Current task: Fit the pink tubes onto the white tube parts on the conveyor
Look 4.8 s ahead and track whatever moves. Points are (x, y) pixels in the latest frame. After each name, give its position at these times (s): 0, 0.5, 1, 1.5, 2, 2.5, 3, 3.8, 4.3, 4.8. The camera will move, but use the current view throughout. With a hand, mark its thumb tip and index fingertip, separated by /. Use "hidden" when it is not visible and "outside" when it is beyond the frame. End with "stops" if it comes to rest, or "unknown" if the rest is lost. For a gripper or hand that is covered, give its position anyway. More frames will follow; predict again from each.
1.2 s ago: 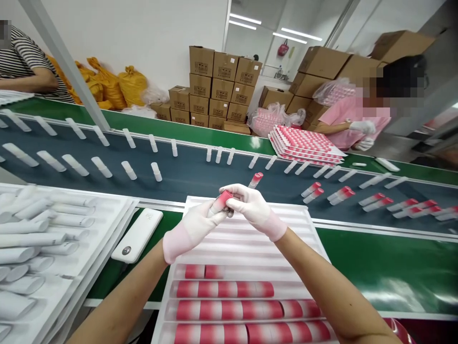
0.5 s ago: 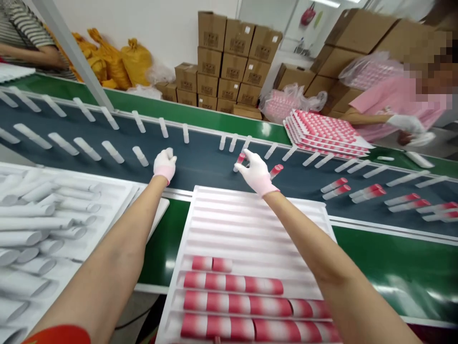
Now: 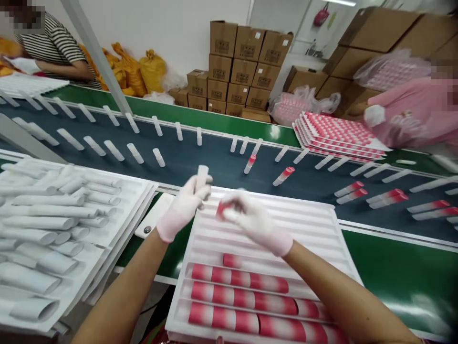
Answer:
white tube part: (202, 179) (227, 195) (246, 175) (285, 184) stops
pink tube: (224, 209) (240, 180) (257, 166) (284, 173) stops
white tube part: (159, 158) (159, 158) (159, 158) (176, 159) (223, 191) (230, 203) (250, 162) (262, 176) stops
pink tube: (232, 261) (232, 261) (232, 261) (232, 261) (250, 181) (237, 195) (256, 155) (268, 168) stops
white tube part: (135, 153) (135, 153) (135, 153) (135, 153) (135, 153) (135, 153) (162, 158) (186, 162) (231, 199) (231, 203)
pink tube: (202, 272) (202, 272) (202, 272) (202, 272) (202, 272) (202, 272) (202, 272) (229, 220) (247, 184) (243, 194)
left hand: (209, 184)/(209, 177) (231, 203)/(235, 197) (209, 181)/(197, 161) (181, 163)/(180, 159) (230, 199)/(227, 200) (244, 211)/(242, 214) (169, 151)/(149, 138) (186, 168)/(187, 164) (229, 202)/(230, 208) (240, 208)/(240, 204)
right hand: (221, 214)/(218, 205) (245, 176)/(240, 169) (251, 168)/(255, 168) (239, 201)/(236, 195) (250, 185)/(249, 168) (235, 198)/(231, 188) (253, 157)/(252, 157) (208, 282)/(199, 278) (250, 184)/(243, 169) (242, 196)/(238, 191)

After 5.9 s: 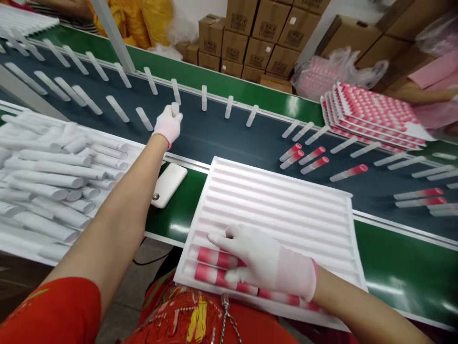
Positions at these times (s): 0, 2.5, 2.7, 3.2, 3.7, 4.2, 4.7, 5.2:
white tube part: (145, 118) hidden (219, 155) (242, 192) (243, 200) (284, 150) (295, 162) (295, 162)
pink tube: (260, 256) (260, 256) (260, 256) (301, 189) (273, 199) (299, 144) (305, 154) (305, 154)
pink tube: (271, 258) (271, 258) (271, 258) (271, 258) (271, 258) (271, 258) (264, 256) (256, 254)
right hand: (224, 272)/(208, 238) (246, 232)/(239, 232) (241, 244)/(228, 236) (281, 193)/(280, 170) (268, 203)/(261, 186) (299, 148)/(295, 152) (303, 163)/(308, 154) (258, 275)/(240, 258)

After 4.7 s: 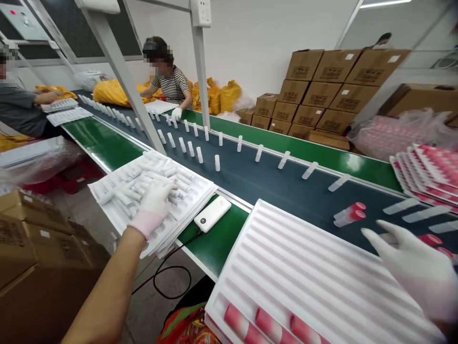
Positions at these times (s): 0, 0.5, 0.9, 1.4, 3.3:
white tube part: hidden hidden (237, 212) hidden (340, 219)
pink tube: (316, 334) (305, 325) (297, 318) (333, 265) (357, 215)
left hand: (167, 198)/(178, 189) (183, 190)/(186, 188) (235, 205)/(231, 198) unknown
right hand: (367, 233)/(374, 224) outside/(276, 325) (293, 311)/(290, 308) (319, 267)/(319, 248) outside

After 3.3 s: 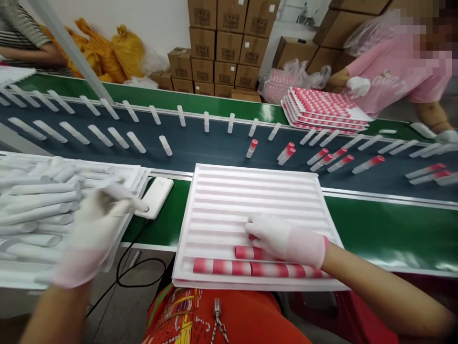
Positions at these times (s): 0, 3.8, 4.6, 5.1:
white tube part: hidden (197, 187) (233, 201) (230, 183)
pink tube: hidden (270, 191) (257, 195) (239, 174)
left hand: (149, 197)/(144, 197) (194, 179)/(195, 167) (242, 199)/(240, 207) (234, 189)/(235, 192)
right hand: (254, 241)/(255, 246) (268, 198)/(266, 186) (246, 203)/(243, 192) (230, 184)/(228, 177)

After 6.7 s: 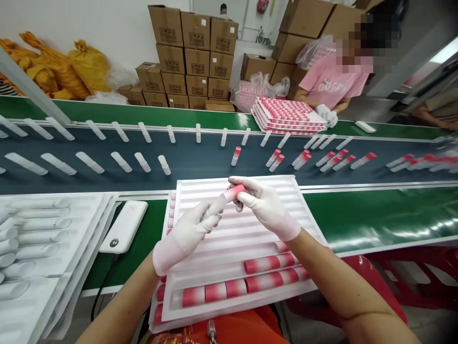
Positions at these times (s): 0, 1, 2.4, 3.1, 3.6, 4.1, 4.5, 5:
white tube part: (216, 206) (268, 166) stops
pink tube: (235, 192) (273, 159) stops
white tube part: (165, 164) (179, 162) (221, 209) (227, 223) (230, 149) (228, 164) stops
pink tube: (282, 246) (282, 246) (300, 241) (252, 209) (238, 140) (230, 154) stops
white tube part: (142, 162) (142, 162) (142, 162) (142, 162) (142, 162) (179, 158) (178, 177) (190, 203)
left hand: (221, 212)/(219, 215) (182, 169)/(179, 166) (220, 219)/(218, 217) (233, 228)/(234, 224) (185, 166)/(168, 149) (181, 162)/(179, 162) (175, 181)/(174, 169) (201, 210)/(201, 206)
right hand: (236, 190)/(229, 176) (250, 160)/(257, 152) (285, 236)/(291, 242) (242, 209)/(236, 193) (233, 148)/(231, 142) (222, 155)/(226, 142) (237, 296)/(216, 281) (240, 269)/(222, 256)

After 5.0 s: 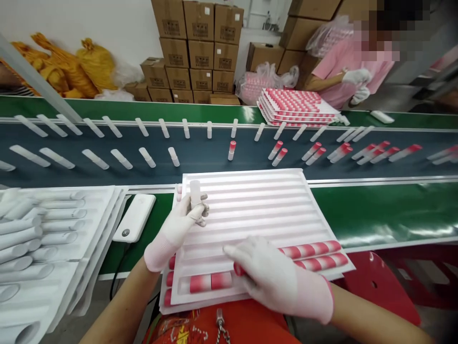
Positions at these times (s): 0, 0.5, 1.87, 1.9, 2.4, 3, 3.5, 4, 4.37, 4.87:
white tube part: (195, 194) (218, 206) (250, 162) stops
pink tube: (239, 269) (232, 192) (254, 153) stops
white tube part: (174, 157) (174, 157) (170, 186) (170, 187) (209, 214) (211, 215) (208, 198) (227, 157) (231, 157) (231, 157)
pink tube: (200, 283) (200, 283) (195, 280) (194, 280) (224, 201) (219, 206) (213, 190) (229, 147) (233, 148) (233, 148)
white tube part: (147, 158) (147, 158) (147, 158) (147, 158) (147, 158) (147, 158) (147, 158) (182, 159) (171, 150) (219, 205)
pink tube: (221, 280) (221, 280) (221, 280) (221, 280) (221, 280) (221, 280) (221, 280) (221, 280) (229, 242) (241, 186)
left hand: (207, 202)/(206, 198) (223, 208)/(228, 211) unknown
right hand: (245, 259)/(227, 246) (233, 194)/(227, 183) (207, 292)/(189, 292) (207, 290)/(193, 291) (229, 201)/(225, 184) (210, 213)/(215, 206) (205, 196)/(203, 189) (225, 145)/(228, 140) (230, 287)/(209, 277) (239, 189)/(240, 168)

